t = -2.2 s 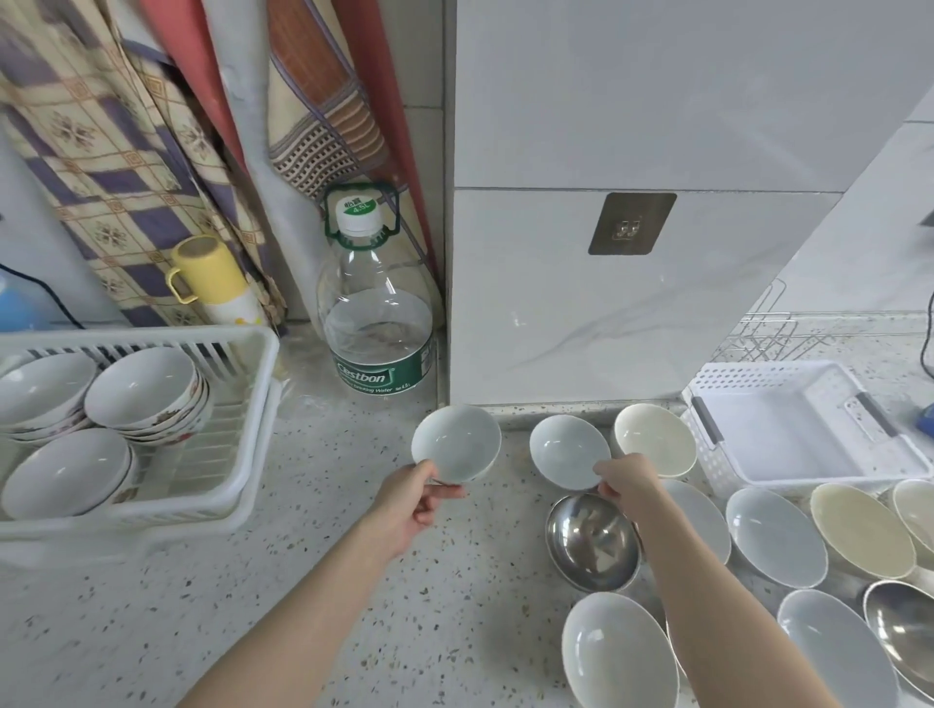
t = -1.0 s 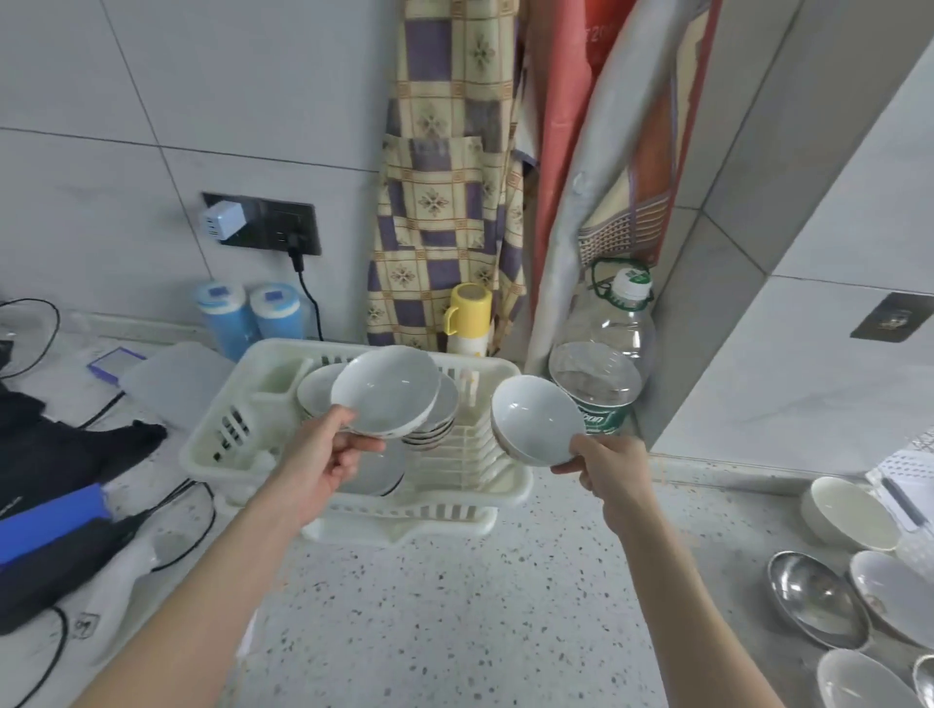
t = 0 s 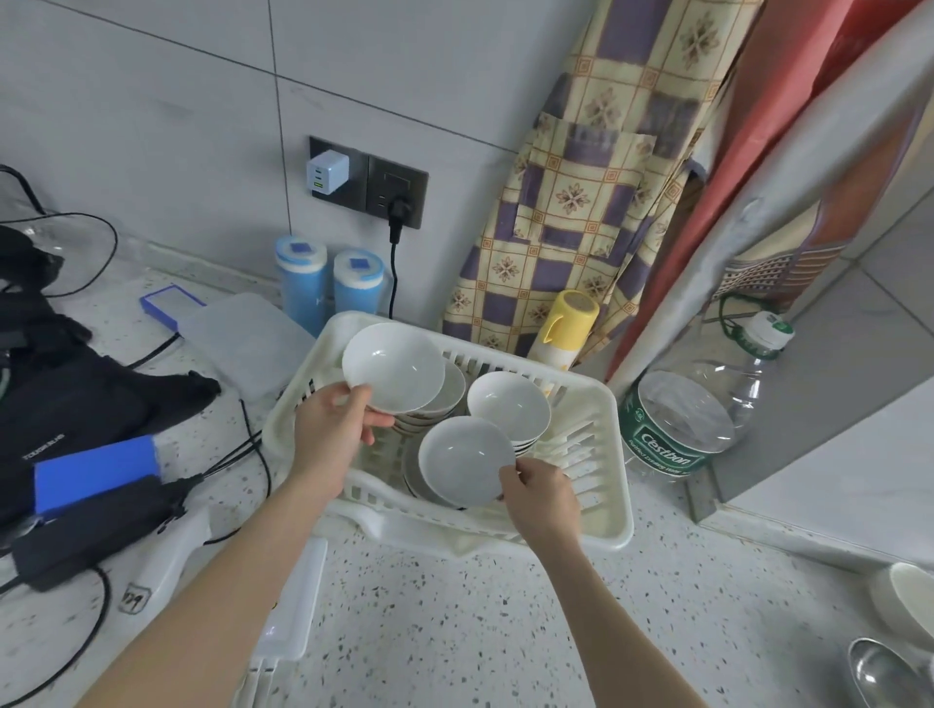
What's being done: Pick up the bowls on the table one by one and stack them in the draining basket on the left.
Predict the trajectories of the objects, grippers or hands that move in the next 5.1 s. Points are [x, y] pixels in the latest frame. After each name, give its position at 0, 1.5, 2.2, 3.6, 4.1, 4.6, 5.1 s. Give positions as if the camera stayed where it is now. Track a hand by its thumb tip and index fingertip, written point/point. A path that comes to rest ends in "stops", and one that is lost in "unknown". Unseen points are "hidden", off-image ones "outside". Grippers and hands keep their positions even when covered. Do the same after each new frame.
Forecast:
white ceramic bowl: [393, 366] [417, 391] [417, 391] [450, 456] [448, 460] stops
white ceramic bowl: [466, 461] [449, 464] [447, 466] hidden hidden hidden hidden
left hand: [362, 387]/[374, 393] [378, 404]/[388, 398] [378, 406]/[388, 400] [417, 449]/[421, 447] [407, 459]/[414, 442] [406, 453]/[405, 453] [406, 446]/[403, 451]
right hand: [511, 474]/[513, 496] [491, 467]/[488, 493] [476, 468]/[482, 435] [493, 480]/[476, 455] [490, 478]/[481, 458] [483, 467]/[485, 438] [489, 463]/[484, 437]

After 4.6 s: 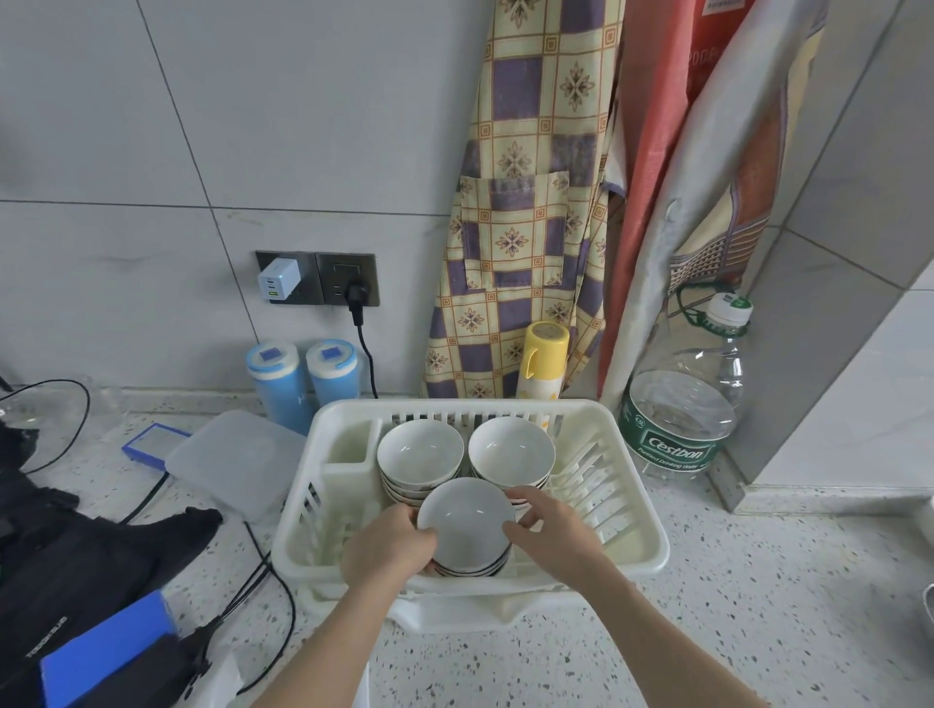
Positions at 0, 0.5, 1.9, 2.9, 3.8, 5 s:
off-white ceramic bowl: hidden hidden outside outside outside [593, 561]
bluish-white ceramic bowl: hidden hidden hidden outside outside [789, 510]
left hand: [423, 530]/[422, 530] [421, 522]/[420, 528] [424, 497]/[412, 510] outside outside [568, 604]/[579, 599]
right hand: [503, 522]/[497, 491] [507, 517]/[495, 490] [523, 498]/[531, 537] outside outside [818, 561]/[803, 563]

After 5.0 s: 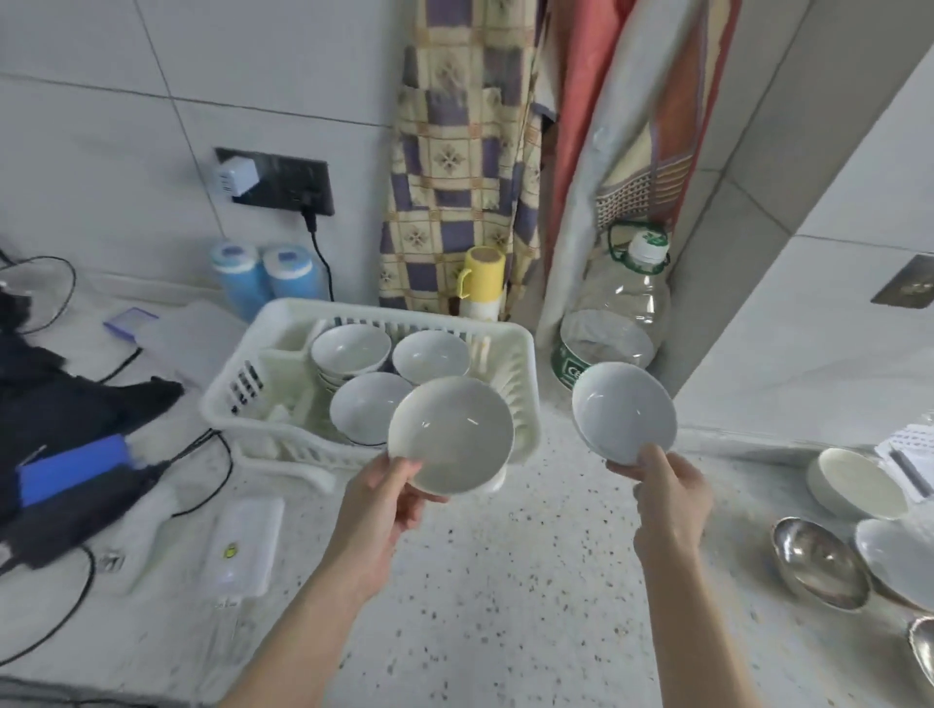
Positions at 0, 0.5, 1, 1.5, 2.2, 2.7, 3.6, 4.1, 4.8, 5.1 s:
off-white ceramic bowl: [451, 435] [326, 364] [329, 347] [330, 342] [329, 347] stops
bluish-white ceramic bowl: [623, 413] [477, 401] [459, 418] [446, 428] [457, 430] [454, 432] [460, 433] [466, 442] [475, 444] [479, 448]
left hand: [417, 460]/[429, 460] [306, 395]/[320, 386] [315, 377]/[316, 368] [301, 363]/[308, 357] [299, 367]/[307, 363] [302, 367]/[311, 365] stops
right hand: [643, 459]/[630, 460] [507, 410]/[515, 403] [500, 411]/[501, 431] [490, 428]/[486, 441] [484, 444]/[505, 434] [476, 452]/[496, 432] [473, 414]/[479, 395] [489, 410]/[479, 413] [478, 403]/[474, 384] [492, 444]/[486, 393]

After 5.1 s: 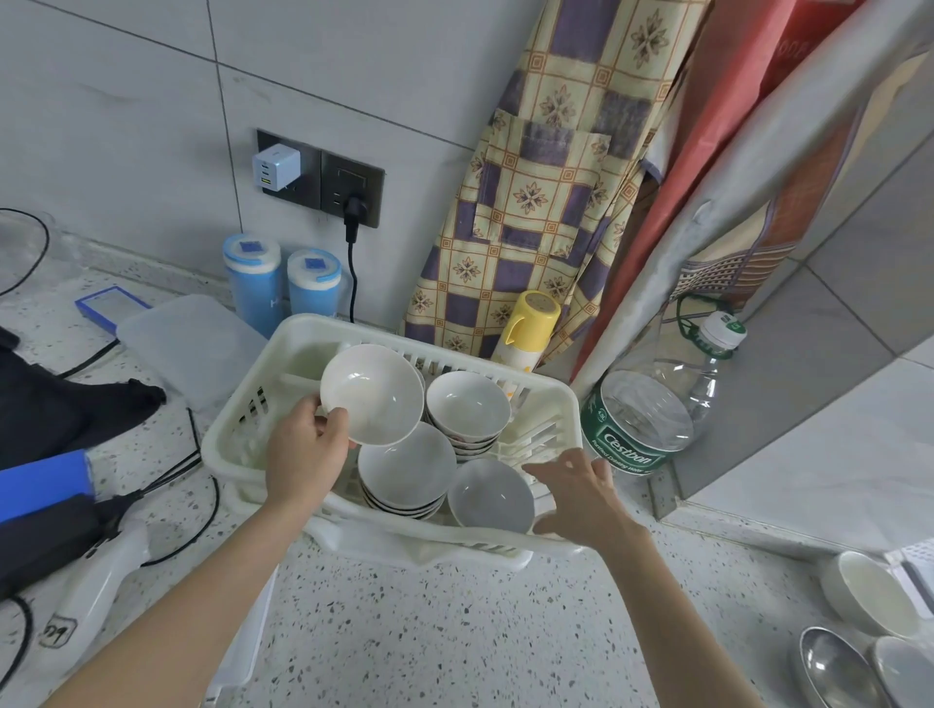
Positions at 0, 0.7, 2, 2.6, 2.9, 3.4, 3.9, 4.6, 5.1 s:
off-white ceramic bowl: [372, 394] [376, 394] [518, 470] [512, 490] [508, 494] [501, 493] [496, 489] [510, 501] [510, 501]
left hand: [340, 412]/[346, 412] [342, 410]/[351, 413] [480, 469]/[488, 490] [478, 502]/[472, 478] [476, 507]/[472, 487] [488, 505]/[470, 467] [488, 521]/[471, 483] [722, 655]/[751, 651] outside
right hand: [528, 519]/[524, 457] [516, 521]/[513, 463] [561, 471]/[543, 480] [554, 496]/[564, 511] [552, 494]/[552, 507] [543, 489]/[536, 486] [530, 504]/[529, 494] [760, 645]/[736, 596] outside

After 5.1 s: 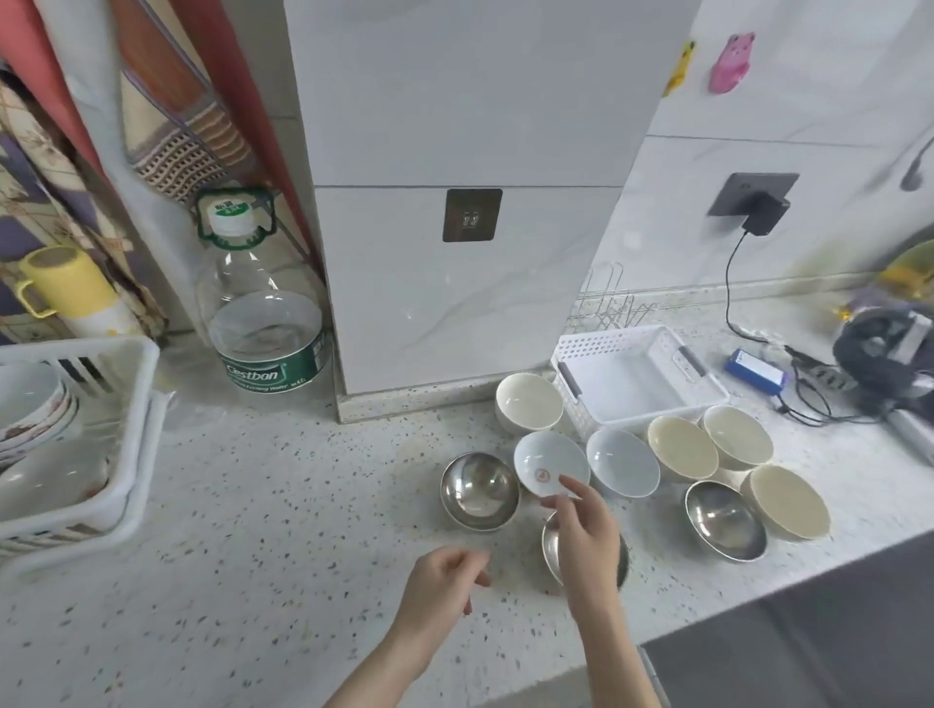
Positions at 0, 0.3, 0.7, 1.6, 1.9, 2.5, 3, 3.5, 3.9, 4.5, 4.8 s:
white bowl with red emblem: [552, 463] [552, 463] [552, 467] [527, 443] [397, 443] outside outside outside outside outside outside
pale blue-white ceramic bowl: [623, 461] [623, 461] [624, 463] [617, 442] [502, 443] [80, 432] outside outside outside outside outside
left hand: [483, 551]/[488, 577] [541, 530]/[538, 537] [545, 488]/[556, 510] [503, 469]/[519, 485] [356, 481]/[375, 495] outside outside outside outside outside outside
right hand: [560, 499]/[554, 474] [656, 514]/[648, 500] [650, 486]/[640, 497] [641, 465]/[625, 480] [527, 471]/[508, 489] [147, 447]/[122, 472] [64, 444]/[83, 442] [91, 446]/[98, 465] [97, 457]/[89, 470] [82, 454]/[106, 452] [52, 414]/[55, 435]

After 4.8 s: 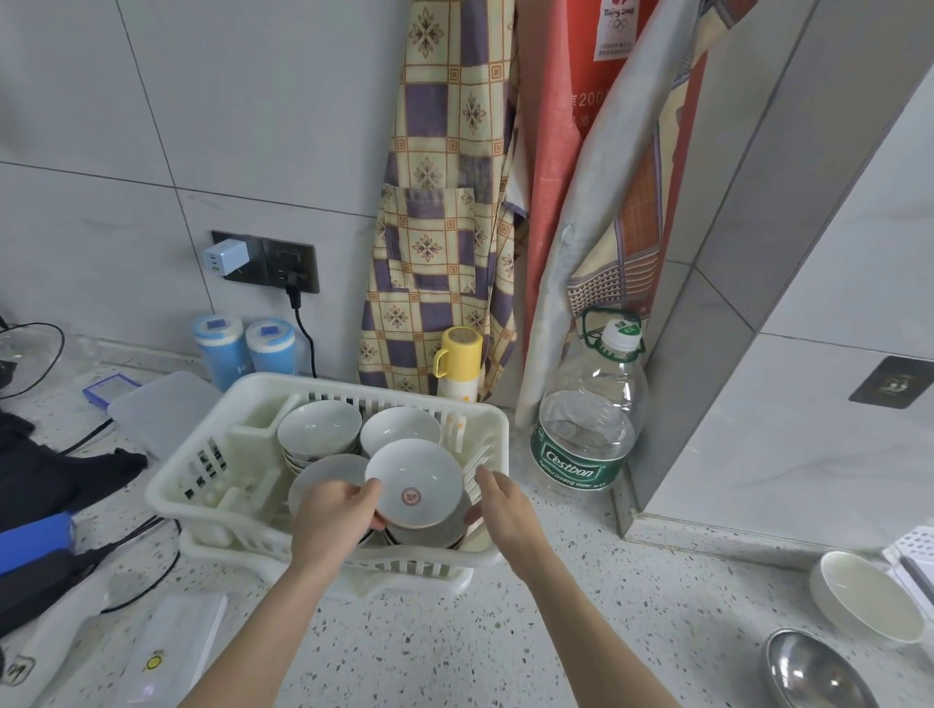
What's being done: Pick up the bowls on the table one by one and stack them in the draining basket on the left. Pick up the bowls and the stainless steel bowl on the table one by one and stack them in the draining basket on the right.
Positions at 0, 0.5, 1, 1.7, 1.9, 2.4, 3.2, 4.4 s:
white bowl with red emblem: [413, 483] [429, 487] [425, 500] [426, 504] [426, 504] [426, 503] [481, 510] hidden
left hand: [368, 485]/[384, 520] [384, 491]/[381, 509] [380, 498]/[380, 496] [382, 515]/[380, 520] [380, 525]/[378, 528] [385, 513]/[380, 507] [566, 603]/[574, 606] outside
right hand: [479, 467]/[466, 483] [476, 492]/[470, 465] [475, 498]/[467, 476] [474, 497]/[471, 485] [469, 497]/[470, 484] [467, 491]/[470, 485] [677, 629]/[652, 595] outside

